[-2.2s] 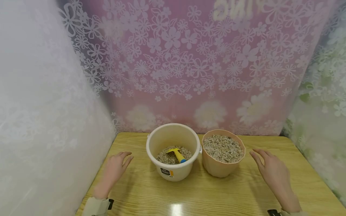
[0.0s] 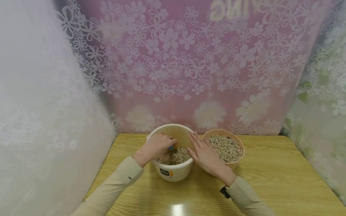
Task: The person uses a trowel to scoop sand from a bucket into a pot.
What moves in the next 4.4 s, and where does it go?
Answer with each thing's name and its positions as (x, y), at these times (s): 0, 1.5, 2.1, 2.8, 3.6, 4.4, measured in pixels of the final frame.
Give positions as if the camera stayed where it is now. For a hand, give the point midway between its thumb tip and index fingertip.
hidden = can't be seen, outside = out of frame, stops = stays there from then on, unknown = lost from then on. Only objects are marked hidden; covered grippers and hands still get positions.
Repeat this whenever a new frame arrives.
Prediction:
yellow trowel with blue handle: (173, 149) (173, 151) (172, 153) (172, 153) (166, 146) (164, 150)
left hand: (176, 146) (169, 144) (165, 146) (167, 151) (160, 139) (162, 141)

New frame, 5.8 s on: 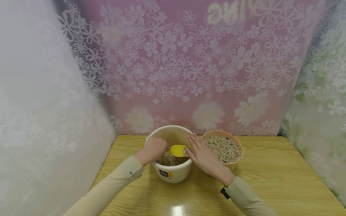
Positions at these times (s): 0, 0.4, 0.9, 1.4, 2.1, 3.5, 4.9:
yellow trowel with blue handle: (176, 150) (172, 144) (170, 144) (167, 145) (176, 142) (214, 147) (189, 132)
left hand: (170, 150) (166, 145) (162, 144) (160, 145) (167, 144) (204, 142) (179, 129)

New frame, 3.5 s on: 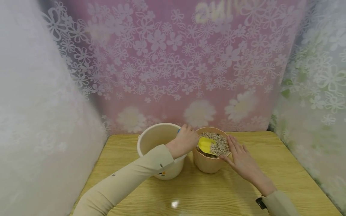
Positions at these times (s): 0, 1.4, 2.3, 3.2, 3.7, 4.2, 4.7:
yellow trowel with blue handle: (204, 144) (179, 130) (156, 139) (161, 146) (171, 149) (169, 150) (165, 143)
left hand: (195, 139) (170, 127) (150, 133) (154, 140) (167, 140) (165, 146) (159, 142)
right hand: (227, 147) (227, 146) (186, 143) (183, 146) stops

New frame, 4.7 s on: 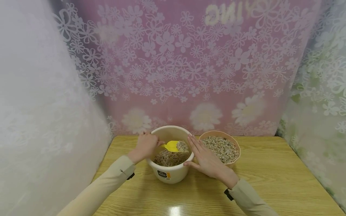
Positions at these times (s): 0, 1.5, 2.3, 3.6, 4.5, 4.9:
yellow trowel with blue handle: (171, 146) (168, 143) (190, 134) (213, 142) (201, 132) (179, 133)
left hand: (165, 145) (159, 143) (181, 133) (210, 133) (193, 126) (170, 129)

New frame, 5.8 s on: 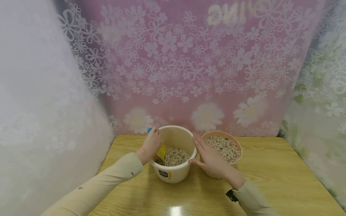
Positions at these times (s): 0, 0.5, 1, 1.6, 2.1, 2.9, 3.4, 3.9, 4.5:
yellow trowel with blue handle: (161, 151) (163, 157) (175, 155) (175, 147) (170, 144) (164, 143) (166, 141) (186, 133) (209, 138)
left hand: (157, 141) (161, 149) (173, 152) (169, 145) (161, 143) (156, 143) (159, 141) (176, 134) (202, 136)

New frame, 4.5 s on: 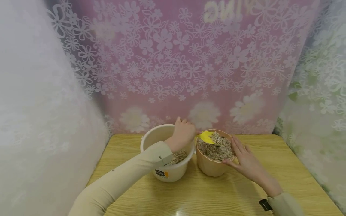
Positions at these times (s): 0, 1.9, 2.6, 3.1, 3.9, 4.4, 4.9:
yellow trowel with blue handle: (206, 137) hidden (158, 144) (156, 158) (172, 152) (172, 147) (167, 141)
right hand: (230, 149) (229, 149) (194, 147) (188, 151) (187, 151) unknown

